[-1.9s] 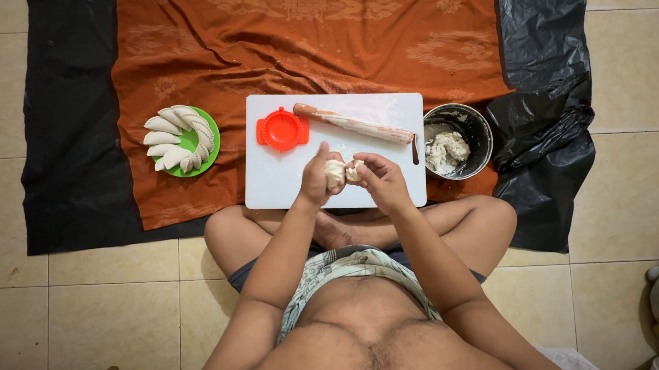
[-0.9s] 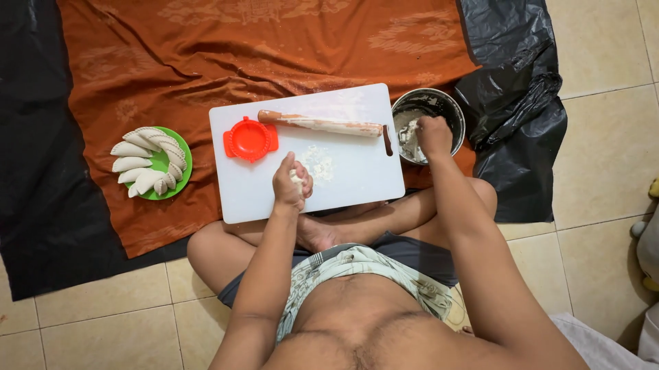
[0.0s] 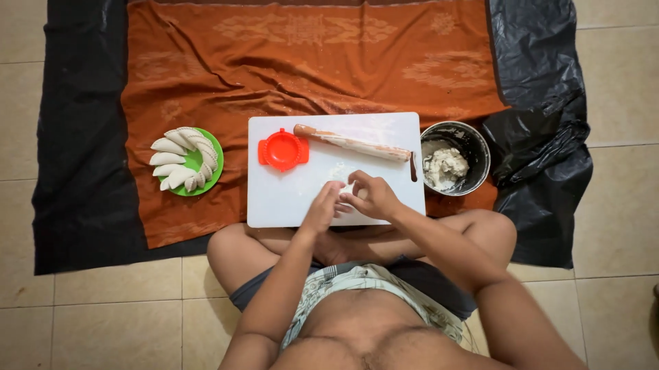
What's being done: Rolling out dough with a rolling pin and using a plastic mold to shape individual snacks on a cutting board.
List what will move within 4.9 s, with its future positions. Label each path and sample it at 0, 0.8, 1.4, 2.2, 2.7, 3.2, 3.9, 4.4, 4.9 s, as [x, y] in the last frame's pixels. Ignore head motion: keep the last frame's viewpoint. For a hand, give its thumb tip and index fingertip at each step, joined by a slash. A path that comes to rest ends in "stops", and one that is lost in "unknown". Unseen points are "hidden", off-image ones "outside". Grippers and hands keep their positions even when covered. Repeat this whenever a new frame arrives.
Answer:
ball of white dough: [345, 194] [364, 190] [381, 186] [338, 194] [382, 194] [382, 192] [382, 190] [369, 191] [355, 193]
left hand: [335, 184]/[344, 184] [339, 167]/[340, 193] [359, 183]/[345, 158] [333, 171]/[338, 203] [354, 181]/[359, 180] [340, 167]/[338, 192] [356, 183]/[360, 182] [333, 167]/[334, 188] [348, 173]/[353, 176]
right hand: [343, 195]/[351, 183] [364, 200]/[352, 186] [361, 182]/[375, 180] [366, 205]/[352, 192] [361, 188]/[371, 183] [366, 200]/[351, 187] [367, 183]/[370, 178] [365, 197]/[351, 178] [363, 189]/[352, 188]

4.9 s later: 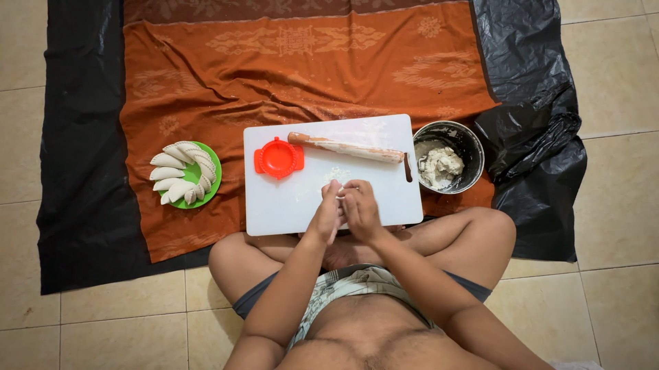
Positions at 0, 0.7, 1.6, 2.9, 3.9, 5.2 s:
ball of white dough: [341, 199] hidden [369, 197] hidden [335, 204] hidden
left hand: [333, 180]/[339, 184] [318, 177]/[325, 181] [333, 189]/[337, 188] [338, 190]/[343, 189] [321, 182]/[328, 187] [339, 186]/[338, 215]
right hand: [347, 195]/[337, 195] [353, 203]/[341, 178] [351, 190]/[355, 192] [354, 191]/[347, 191] [344, 207]/[331, 191] [355, 211]/[342, 196]

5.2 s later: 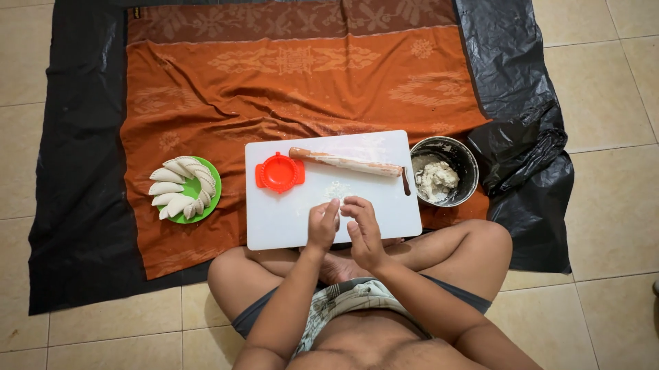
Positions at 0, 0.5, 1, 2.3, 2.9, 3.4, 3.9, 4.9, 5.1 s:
ball of white dough: hidden hidden [337, 205] [364, 219] hidden hidden [369, 219] stops
left hand: [336, 199]/[335, 227] [358, 214]/[358, 208] [345, 206]/[337, 193] [347, 212]/[341, 203] [336, 202]/[332, 224] [339, 201]/[339, 200] [347, 209]/[345, 206] [337, 198]/[341, 198] [343, 208]/[346, 210]
right hand: [351, 221]/[339, 207] [351, 206]/[360, 196] [357, 210]/[351, 191] [356, 210]/[357, 209] [350, 219]/[343, 215] [355, 203]/[352, 210] [349, 215]/[364, 219] [356, 209]/[345, 211] [349, 213]/[360, 213]

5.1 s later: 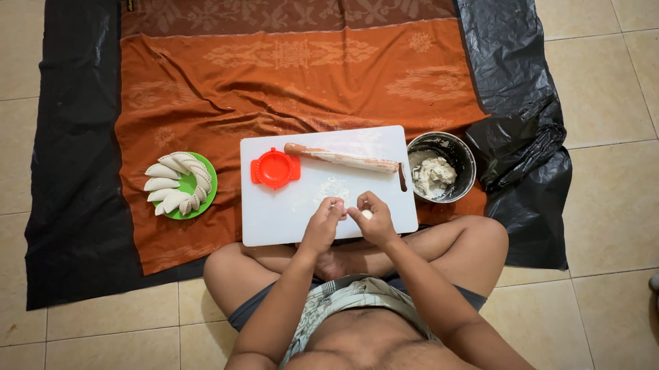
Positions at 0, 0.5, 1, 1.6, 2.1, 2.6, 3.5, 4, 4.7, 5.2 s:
ball of white dough: [367, 214] [355, 215] [343, 216] [341, 208] [339, 201] [325, 200] [367, 211] [368, 208] [368, 203] [335, 196]
left hand: [341, 202]/[344, 204] [329, 183]/[328, 191] [337, 188]/[339, 196] [350, 197]/[339, 189] [354, 199]/[336, 181] [339, 192]/[336, 200] [349, 203]/[348, 202] [329, 186]/[332, 202] [338, 191]/[349, 193] [342, 193]/[339, 188]
right hand: [347, 208]/[358, 207] [365, 206]/[348, 184] [347, 202]/[335, 202] [343, 216]/[345, 208] [372, 198]/[356, 182] [353, 211]/[348, 197] [346, 211]/[360, 213] [361, 206]/[346, 196] [351, 196]/[361, 198] [368, 198]/[352, 180]

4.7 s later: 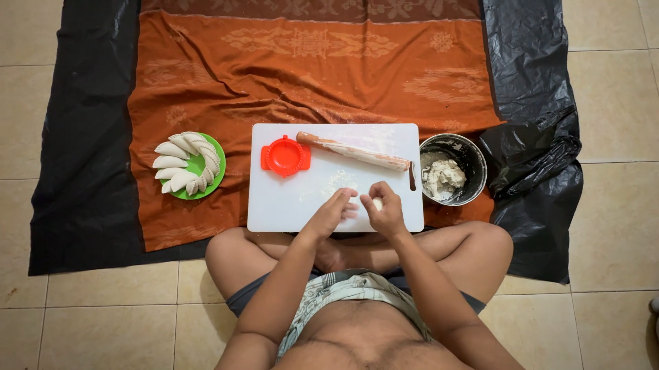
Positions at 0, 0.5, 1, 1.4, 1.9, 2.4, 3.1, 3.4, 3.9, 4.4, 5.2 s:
ball of white dough: [376, 203] [344, 193] [340, 203] [376, 200] hidden hidden hidden hidden [378, 204] [367, 207] [347, 212]
left hand: [347, 189]/[357, 192] [351, 191]/[348, 186] [327, 181]/[344, 211] [350, 193]/[357, 195] [331, 179]/[339, 179] [335, 181]/[354, 196] [358, 201]/[359, 189] [362, 210]/[360, 190] [347, 195]/[351, 195] [333, 192]/[339, 189] [343, 188]/[350, 223]
right hand: [359, 195]/[369, 198] [377, 198]/[362, 180] [356, 210]/[347, 191] [358, 192]/[369, 195] [370, 198]/[357, 174] [350, 228]/[340, 197] [359, 205]/[355, 186] [355, 202]/[356, 197] [358, 195]/[371, 199] [367, 232]/[358, 187] [362, 252]/[359, 216]

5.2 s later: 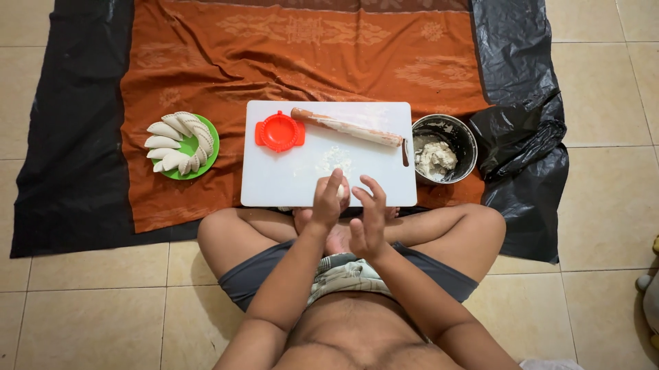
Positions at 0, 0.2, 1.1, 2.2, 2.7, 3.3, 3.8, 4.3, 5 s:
ball of white dough: [341, 191] [346, 192] [367, 203] [347, 182] [376, 191] hidden hidden [376, 178] hidden
left hand: [337, 167]/[343, 202] [337, 173]/[336, 167] [353, 195]/[353, 188] [341, 153]/[350, 168] [348, 181]/[351, 185] [335, 153]/[337, 177] [327, 153]/[341, 158] [338, 161]/[349, 163] [333, 149]/[330, 176]
right hand: [354, 221]/[352, 187] [355, 193]/[345, 185] [375, 186]/[366, 184] [358, 192]/[354, 170] [359, 178]/[361, 187] [356, 189]/[353, 181] [353, 173]/[347, 176] [353, 170]/[373, 173] [345, 195]/[339, 176]

